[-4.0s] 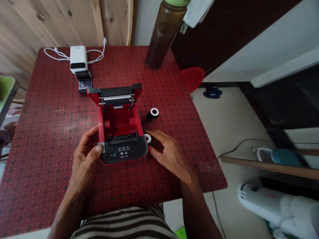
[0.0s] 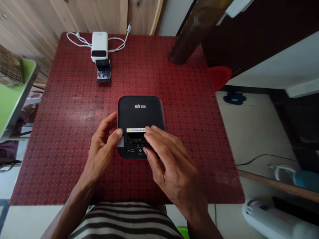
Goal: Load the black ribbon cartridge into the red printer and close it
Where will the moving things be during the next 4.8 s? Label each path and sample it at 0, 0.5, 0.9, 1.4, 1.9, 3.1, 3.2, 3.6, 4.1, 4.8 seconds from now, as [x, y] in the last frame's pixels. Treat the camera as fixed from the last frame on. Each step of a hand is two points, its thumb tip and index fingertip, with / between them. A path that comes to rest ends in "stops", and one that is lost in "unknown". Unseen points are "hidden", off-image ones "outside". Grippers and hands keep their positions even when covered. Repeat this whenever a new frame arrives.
black ribbon roll with white core: hidden hidden hidden [138, 122] [134, 122] [182, 117] [207, 108] [171, 114] [168, 116] [168, 116]
black ribbon roll with white core: hidden [168, 138] [168, 138] [168, 138] [168, 138] [168, 138] [168, 138] [168, 138] [168, 138] [189, 143]
left hand: [121, 128]/[119, 114] [122, 136]/[120, 118] [123, 135]/[121, 118] [123, 136]/[119, 118] stops
right hand: [149, 146]/[144, 138] [149, 155]/[170, 139] [149, 156]/[171, 137] [152, 157]/[173, 135] [141, 120]/[132, 121] [167, 124]/[173, 110] [186, 116]/[200, 101] [167, 117]/[171, 110] [174, 127]/[172, 120] [180, 148]/[181, 135]

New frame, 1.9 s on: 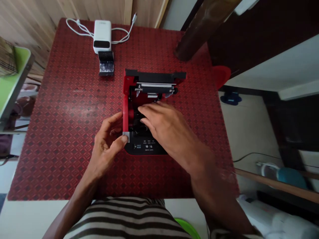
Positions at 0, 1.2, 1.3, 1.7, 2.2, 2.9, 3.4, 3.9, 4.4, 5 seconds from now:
black ribbon roll with white core: [139, 118] [199, 113] [225, 104] [177, 110] [174, 112] stops
black ribbon roll with white core: [175, 135] [175, 135] [175, 135] [175, 135] [175, 135] [197, 141] [141, 117] [139, 119] stops
right hand: [146, 116]/[137, 117] [178, 120]/[186, 106] [197, 113]/[214, 98] [172, 114]/[176, 107] [178, 124]/[177, 117] [185, 145]/[186, 133] [150, 118]/[141, 120] [146, 112]/[140, 118] [148, 124]/[141, 132] [146, 125]/[148, 136]

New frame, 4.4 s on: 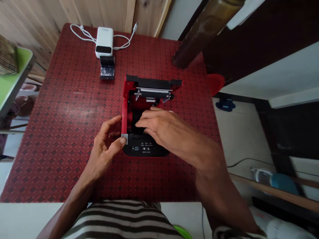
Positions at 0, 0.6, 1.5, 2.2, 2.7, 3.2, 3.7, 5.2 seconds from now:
right hand: [146, 127]/[139, 134] [144, 127]/[146, 138] [152, 142]/[144, 143] [154, 140]/[147, 143] [151, 140]/[148, 132] [157, 154]/[172, 138] [149, 154]/[166, 136] [146, 120]/[140, 118]

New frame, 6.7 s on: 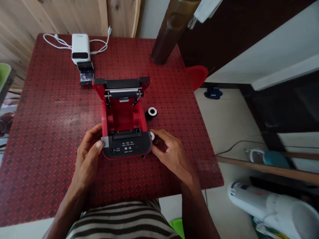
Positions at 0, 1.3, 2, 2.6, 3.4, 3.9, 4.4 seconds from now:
black ribbon roll with white core: [151, 114] [144, 126] [123, 120] [122, 121] [122, 123] hidden hidden
left hand: [100, 138]/[104, 125] [103, 138]/[105, 126] [104, 138]/[106, 126] [104, 139]/[105, 127] [92, 112]/[92, 99] [105, 104]/[104, 102] [111, 127]/[108, 113]
right hand: [153, 143]/[145, 133] [140, 133]/[137, 123] [126, 116]/[121, 119] [130, 120]/[117, 126] [135, 131]/[128, 141] [139, 140]/[126, 141] [135, 139]/[124, 141]

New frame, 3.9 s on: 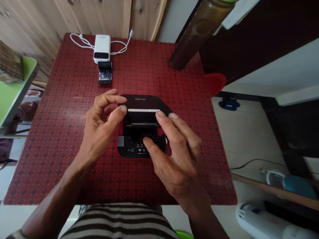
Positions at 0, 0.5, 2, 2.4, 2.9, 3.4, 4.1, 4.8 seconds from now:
red and black printer with hinged lid: [143, 126] [140, 125] [140, 125] [140, 125] [140, 120] [141, 120] [141, 120] [140, 122]
black ribbon roll with white core: hidden hidden hidden [138, 121] [138, 121] [134, 119] [196, 107] [165, 117]
left hand: [127, 104]/[124, 102] [127, 127]/[124, 113] [121, 134]/[120, 115] [123, 133]/[120, 115] [121, 135]/[119, 116] stops
right hand: [154, 143]/[142, 142] [150, 141]/[139, 142] [149, 154]/[173, 135] [148, 154]/[172, 135] [161, 132]/[154, 121] [138, 115]/[131, 117] [180, 113]/[189, 103] [158, 120]/[163, 116]

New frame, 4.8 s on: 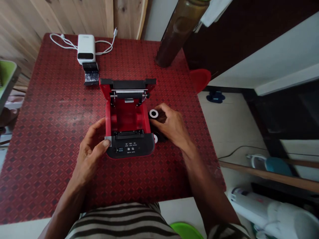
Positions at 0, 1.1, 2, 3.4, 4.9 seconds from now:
black ribbon roll with white core: [156, 139] [178, 145] [123, 120] [122, 124] [125, 123]
left hand: [108, 138]/[106, 119] [108, 137]/[107, 120] [111, 138]/[109, 120] [110, 138]/[109, 121] [115, 80]/[120, 77]
right hand: [147, 119]/[151, 114] [169, 149]/[164, 136] [126, 119]/[124, 123] [132, 128]/[126, 137] [141, 131]/[130, 139]

